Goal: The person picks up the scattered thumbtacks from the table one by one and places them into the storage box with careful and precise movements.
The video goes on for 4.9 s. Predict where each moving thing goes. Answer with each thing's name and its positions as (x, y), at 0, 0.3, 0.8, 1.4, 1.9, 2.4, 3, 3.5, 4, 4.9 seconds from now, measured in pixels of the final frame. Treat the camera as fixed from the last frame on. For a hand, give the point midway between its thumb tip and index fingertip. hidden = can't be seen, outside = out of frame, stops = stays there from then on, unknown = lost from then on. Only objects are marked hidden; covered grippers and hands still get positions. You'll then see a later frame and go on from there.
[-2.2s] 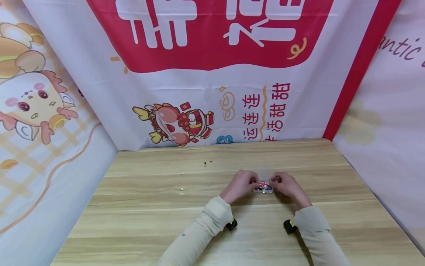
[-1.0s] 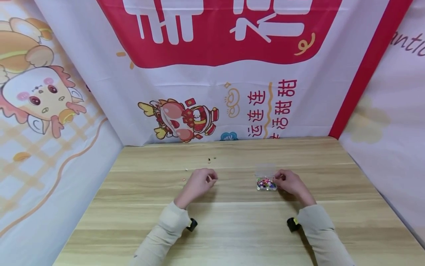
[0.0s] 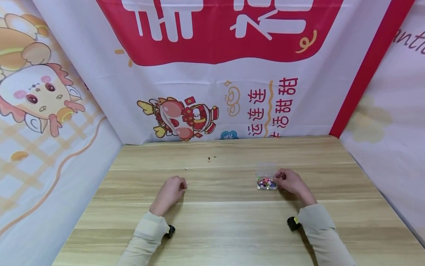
pale thumbtack: hidden (185, 190) (199, 190) (217, 190) (241, 180) (254, 175) hidden hidden hidden hidden
left hand: (182, 190) (182, 190) (188, 189) (214, 185) (239, 177) (251, 174) (257, 173) (237, 173) (204, 176) (182, 184)

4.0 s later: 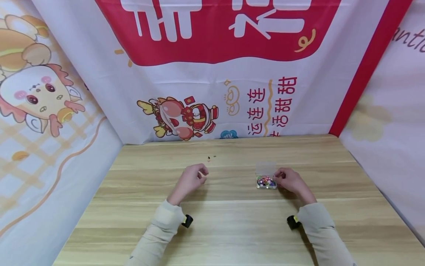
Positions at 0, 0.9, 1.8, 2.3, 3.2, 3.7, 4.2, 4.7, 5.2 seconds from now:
yellow thumbtack: (185, 183) (186, 182) (196, 183) (215, 180) (256, 177) (263, 174) hidden hidden hidden
left hand: (204, 176) (182, 184) (193, 182) (212, 179) (252, 176) (259, 172) (250, 173) (211, 174) (188, 183)

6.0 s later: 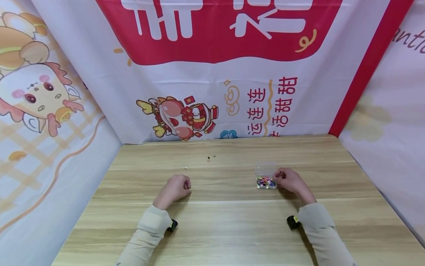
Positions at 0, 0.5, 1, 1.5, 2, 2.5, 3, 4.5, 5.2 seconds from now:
pale pink thumbtack: hidden (189, 189) (199, 190) (218, 188) (236, 185) (251, 182) (260, 176) hidden hidden
left hand: (186, 190) (187, 189) (196, 186) (215, 186) (233, 183) (248, 180) (256, 177) (203, 175) (181, 178)

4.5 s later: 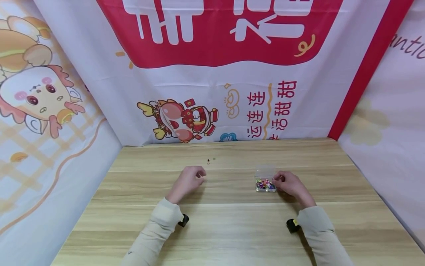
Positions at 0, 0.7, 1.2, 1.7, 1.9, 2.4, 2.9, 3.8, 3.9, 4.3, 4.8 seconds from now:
pink thumbtack: hidden hidden (183, 180) (188, 181) (191, 183) (207, 185) (227, 186) (256, 181) (258, 181) (261, 179) hidden
left hand: (203, 177) (181, 180) (177, 180) (184, 181) (188, 183) (205, 183) (224, 185) (252, 181) (254, 181) stops

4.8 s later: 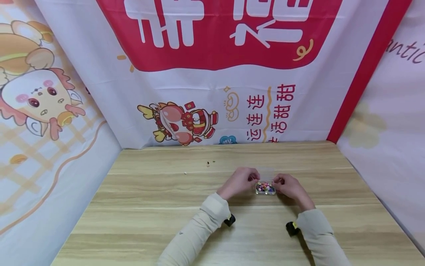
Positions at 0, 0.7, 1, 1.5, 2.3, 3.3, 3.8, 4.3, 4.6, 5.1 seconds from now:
white thumbtack: (185, 173) (185, 173) (185, 173) (185, 173) (187, 174) (216, 176) (231, 178) (250, 180) (257, 181) (262, 181)
left hand: (255, 180) (218, 172) (206, 172) (188, 172) (183, 175) (213, 176) (228, 177) (247, 179) (254, 181) (258, 181)

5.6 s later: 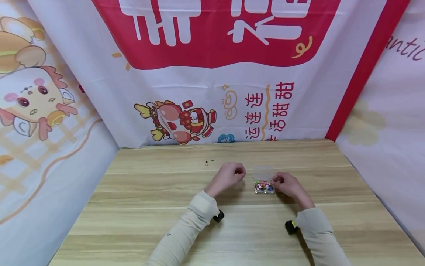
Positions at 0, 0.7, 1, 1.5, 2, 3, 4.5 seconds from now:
silvery thumbtack: (206, 165) hidden hidden hidden (207, 166) (225, 178) (260, 181)
left hand: (242, 174) (217, 171) (208, 167) (203, 164) (202, 169) (221, 177) (255, 180)

